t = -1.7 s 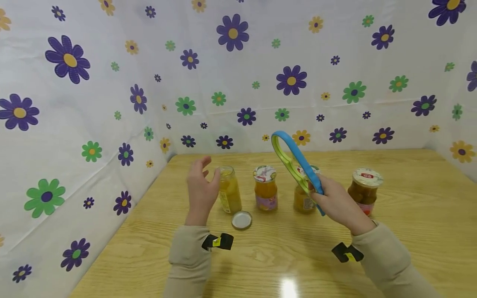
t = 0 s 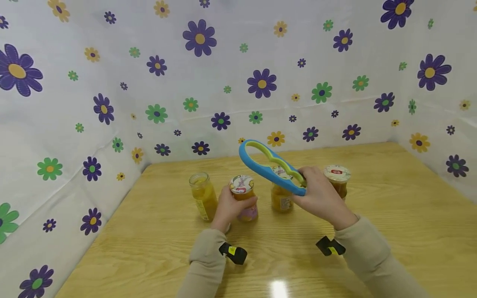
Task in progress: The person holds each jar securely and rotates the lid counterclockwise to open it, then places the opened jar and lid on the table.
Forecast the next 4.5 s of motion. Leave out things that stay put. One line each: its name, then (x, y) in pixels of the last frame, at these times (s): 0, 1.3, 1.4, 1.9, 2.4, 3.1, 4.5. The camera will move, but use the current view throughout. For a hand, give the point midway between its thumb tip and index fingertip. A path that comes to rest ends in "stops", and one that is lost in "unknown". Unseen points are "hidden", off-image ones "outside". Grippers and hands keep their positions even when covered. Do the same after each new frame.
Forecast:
blue and green jar opener: (273, 167) (267, 184) (267, 186) (267, 187) (268, 188) (267, 188) (271, 190)
orange jar with purple label: (245, 203) (248, 202) (248, 203) (251, 204) (251, 205) (251, 207) (255, 211)
white lid with pink and purple print: (241, 184) (245, 178) (245, 179) (249, 181) (250, 181) (250, 182) (253, 186)
left hand: (242, 188) (245, 180) (246, 181) (249, 181) (249, 182) (251, 183) (255, 190)
right hand: (283, 183) (281, 192) (280, 193) (282, 194) (286, 198) (290, 196) (294, 195)

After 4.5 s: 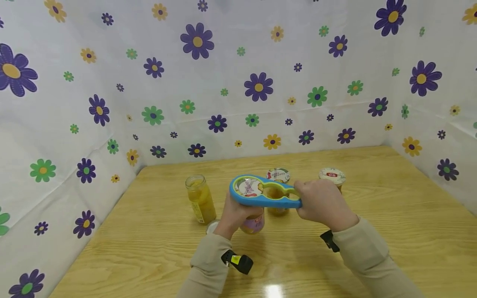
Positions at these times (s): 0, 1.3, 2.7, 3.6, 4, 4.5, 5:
blue and green jar opener: (268, 192) (269, 195) (274, 186) stops
orange jar with purple label: (251, 213) (255, 221) (252, 209) (248, 208) (249, 207) (248, 205) (247, 202)
white lid with pink and purple print: (250, 188) (251, 192) (256, 181) stops

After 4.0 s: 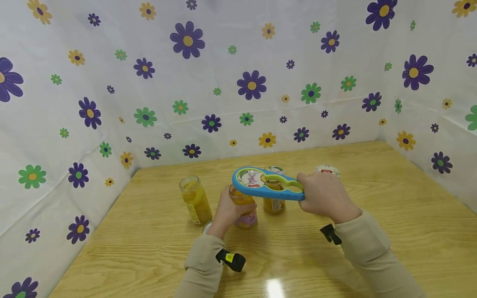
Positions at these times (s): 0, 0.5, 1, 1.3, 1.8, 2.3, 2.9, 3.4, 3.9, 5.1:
blue and green jar opener: (270, 184) (270, 184) (270, 184) (269, 184) (270, 184) (269, 184) (269, 189) (270, 195) (270, 195) (267, 217)
orange jar with purple label: (244, 207) (243, 205) (242, 202) (241, 200) (242, 200) (243, 199) (243, 199) (243, 197) stops
white lid with pink and purple print: (253, 179) (253, 179) (253, 179) (252, 179) (253, 180) (253, 180) (253, 184) (253, 190) (251, 191) hidden
left hand: (242, 192) (237, 191) (237, 189) (233, 187) (234, 188) (233, 187) (233, 186) stops
right hand: (292, 192) (292, 192) (293, 192) (292, 192) (293, 192) (293, 192) (293, 194) (293, 196) (293, 197) (287, 214)

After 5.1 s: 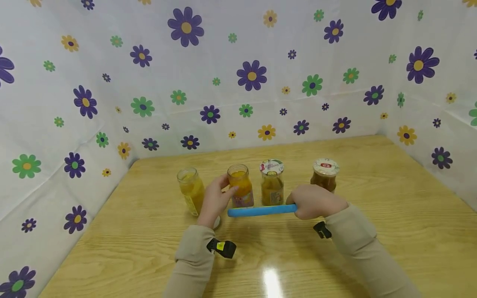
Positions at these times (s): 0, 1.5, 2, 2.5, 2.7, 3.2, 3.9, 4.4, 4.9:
blue and green jar opener: (265, 211) (263, 216) (264, 215) (265, 216) (264, 216) (261, 220) (275, 197) (284, 172) (290, 161)
white lid with pink and purple print: hidden (240, 216) (239, 212) (253, 205) (261, 214) (283, 226) stops
left hand: (229, 178) (235, 187) (234, 187) (235, 187) (236, 187) (236, 187) (234, 187) (243, 189) (255, 175)
right hand: (285, 208) (270, 216) (266, 213) (265, 210) (266, 212) (270, 216) (289, 203) (296, 183) (296, 176)

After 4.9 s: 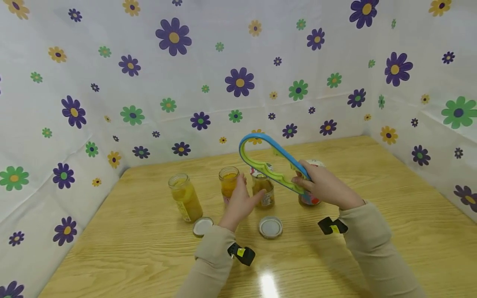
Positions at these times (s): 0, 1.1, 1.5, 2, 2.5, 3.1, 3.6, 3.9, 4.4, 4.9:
blue and green jar opener: (277, 163) (277, 158) (278, 152) (277, 155) (273, 158) (270, 174) (264, 179) (263, 180) stops
yellow fruit jar with white label: (263, 191) (274, 198) (283, 207) (290, 232) (264, 223) (259, 215) (243, 203) stops
white lid with fruit print and red lettering: (261, 171) (272, 177) (282, 187) (289, 211) (262, 202) (256, 195) (243, 179) stops
left hand: (245, 178) (267, 179) (277, 189) (284, 212) (260, 205) (258, 196) (243, 180) stops

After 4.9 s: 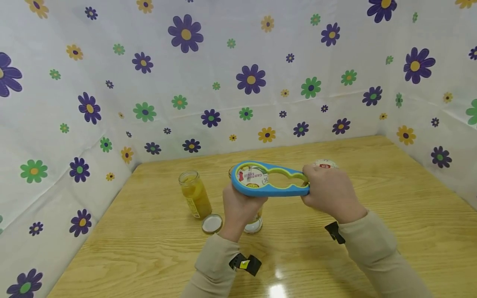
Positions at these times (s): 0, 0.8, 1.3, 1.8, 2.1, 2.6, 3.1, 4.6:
yellow fruit jar with white label: (252, 203) (252, 205) (252, 206) (252, 207) (252, 207) (254, 209) (256, 213) (260, 210)
white lid with fruit print and red lettering: (253, 177) (253, 179) (253, 180) (253, 180) (253, 180) (255, 181) (258, 186) (260, 179)
left hand: (252, 180) (252, 182) (253, 183) (255, 184) (255, 184) (256, 186) (257, 191) (260, 189)

